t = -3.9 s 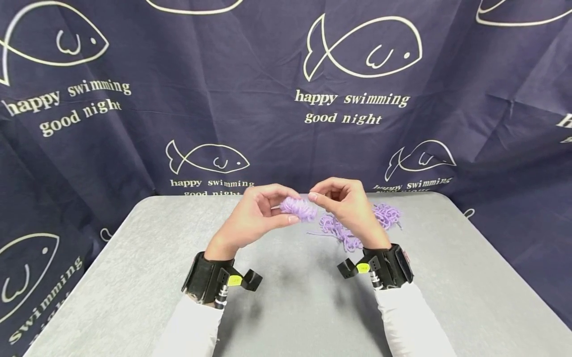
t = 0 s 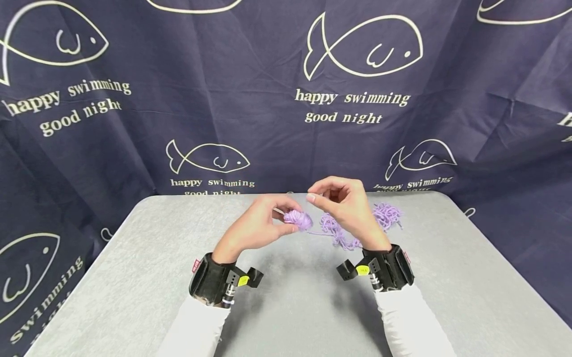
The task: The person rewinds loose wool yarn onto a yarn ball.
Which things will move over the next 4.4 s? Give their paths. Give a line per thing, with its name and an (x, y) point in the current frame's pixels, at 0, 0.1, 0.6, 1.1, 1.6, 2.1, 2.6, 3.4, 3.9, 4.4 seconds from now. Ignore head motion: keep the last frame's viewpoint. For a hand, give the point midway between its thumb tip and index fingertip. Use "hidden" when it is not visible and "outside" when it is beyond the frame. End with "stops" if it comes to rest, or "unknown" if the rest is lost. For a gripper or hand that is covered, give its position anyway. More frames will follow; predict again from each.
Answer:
purple yarn ball: (299, 220) (301, 223) (297, 197) (278, 180) (295, 212) (301, 203) (283, 188) (305, 216) (266, 169) (278, 203)
left hand: (297, 223) (300, 226) (290, 200) (273, 182) (295, 214) (294, 203) (282, 189) (301, 217) (264, 171) (279, 203)
right hand: (307, 196) (308, 194) (303, 204) (298, 210) (312, 191) (306, 203) (297, 214) (312, 193) (303, 207) (311, 195)

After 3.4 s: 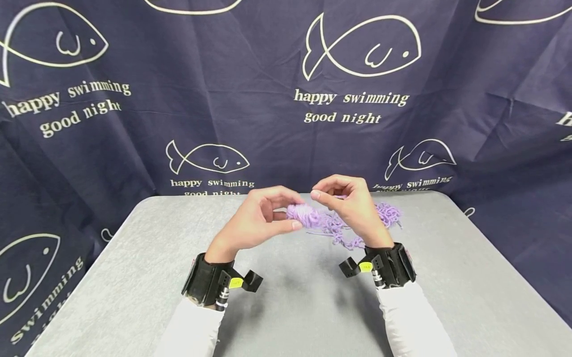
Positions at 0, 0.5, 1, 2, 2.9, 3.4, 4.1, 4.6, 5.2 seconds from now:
purple yarn ball: (304, 216) (265, 169) (277, 203) (278, 174) (297, 215) (301, 198) (286, 196) (304, 221) (286, 175)
left hand: (300, 217) (263, 171) (278, 203) (270, 180) (296, 217) (293, 201) (284, 198) (301, 223) (274, 175)
right hand: (311, 193) (302, 207) (310, 195) (301, 199) (314, 187) (307, 195) (303, 202) (316, 189) (296, 205)

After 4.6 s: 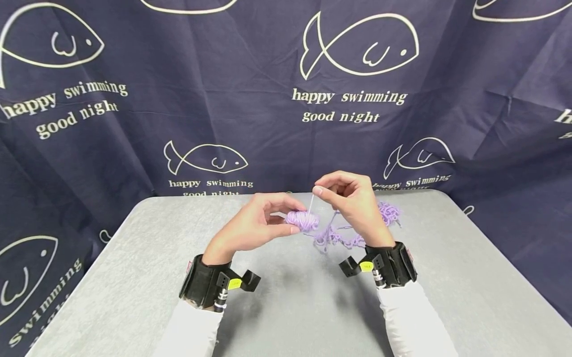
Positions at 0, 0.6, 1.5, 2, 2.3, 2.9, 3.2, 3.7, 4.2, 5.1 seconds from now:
purple yarn ball: (302, 221) (284, 175) (290, 217) (296, 204) (281, 180) (283, 202) (299, 219) (283, 181) (274, 186) (298, 216)
left hand: (300, 223) (271, 175) (291, 219) (290, 205) (273, 183) (285, 203) (298, 220) (273, 183) (270, 187) (292, 215)
right hand: (314, 189) (294, 205) (303, 197) (304, 200) (297, 208) (303, 195) (310, 186) (297, 202) (293, 205) (309, 189)

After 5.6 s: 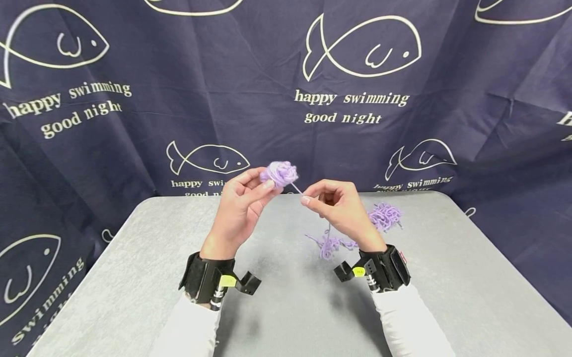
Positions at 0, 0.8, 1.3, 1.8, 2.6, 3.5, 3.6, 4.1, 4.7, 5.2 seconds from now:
purple yarn ball: (280, 175) (275, 184) (294, 217) (299, 202) (287, 199) (295, 191) (287, 183) (257, 168) (292, 221) (291, 192)
left hand: (267, 179) (272, 183) (294, 217) (293, 200) (288, 197) (285, 194) (276, 186) (255, 170) (292, 221) (285, 192)
right hand: (301, 200) (299, 202) (309, 192) (304, 197) (300, 203) (305, 199) (303, 201) (298, 208) (314, 187) (306, 194)

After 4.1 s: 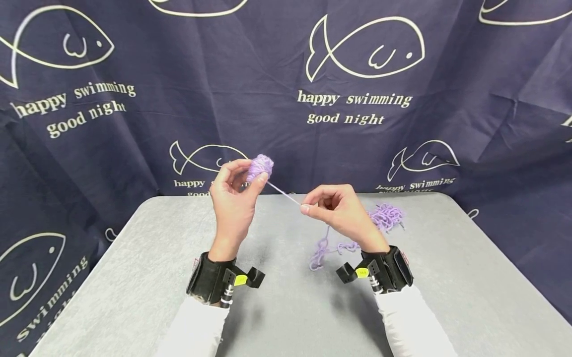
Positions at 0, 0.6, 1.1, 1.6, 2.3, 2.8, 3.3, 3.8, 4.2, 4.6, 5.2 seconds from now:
purple yarn ball: (260, 169) (295, 221) (294, 192) (267, 170) (291, 208) (313, 206) (285, 176) (293, 200) (308, 227) (296, 189) (283, 184)
left hand: (258, 170) (295, 221) (288, 192) (263, 169) (292, 210) (304, 209) (278, 176) (292, 203) (303, 229) (287, 196) (279, 188)
right hand: (301, 208) (316, 187) (308, 194) (295, 208) (310, 195) (314, 193) (296, 210) (305, 202) (315, 195) (305, 203) (298, 209)

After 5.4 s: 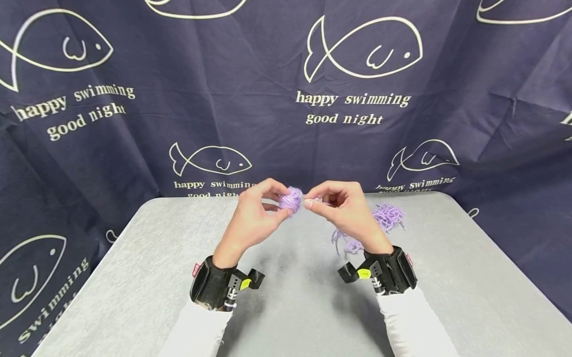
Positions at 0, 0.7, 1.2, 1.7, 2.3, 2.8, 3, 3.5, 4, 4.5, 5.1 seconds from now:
purple yarn ball: (290, 200) (307, 212) (280, 179) (289, 199) (309, 227) (288, 184) (283, 183) (298, 216) (309, 217) (284, 181) (298, 207)
left hand: (286, 204) (299, 216) (277, 182) (287, 202) (307, 229) (283, 188) (279, 185) (296, 220) (302, 222) (280, 183) (296, 212)
right hand: (303, 202) (312, 196) (293, 214) (303, 202) (312, 192) (298, 208) (296, 212) (306, 202) (309, 197) (294, 214) (307, 198)

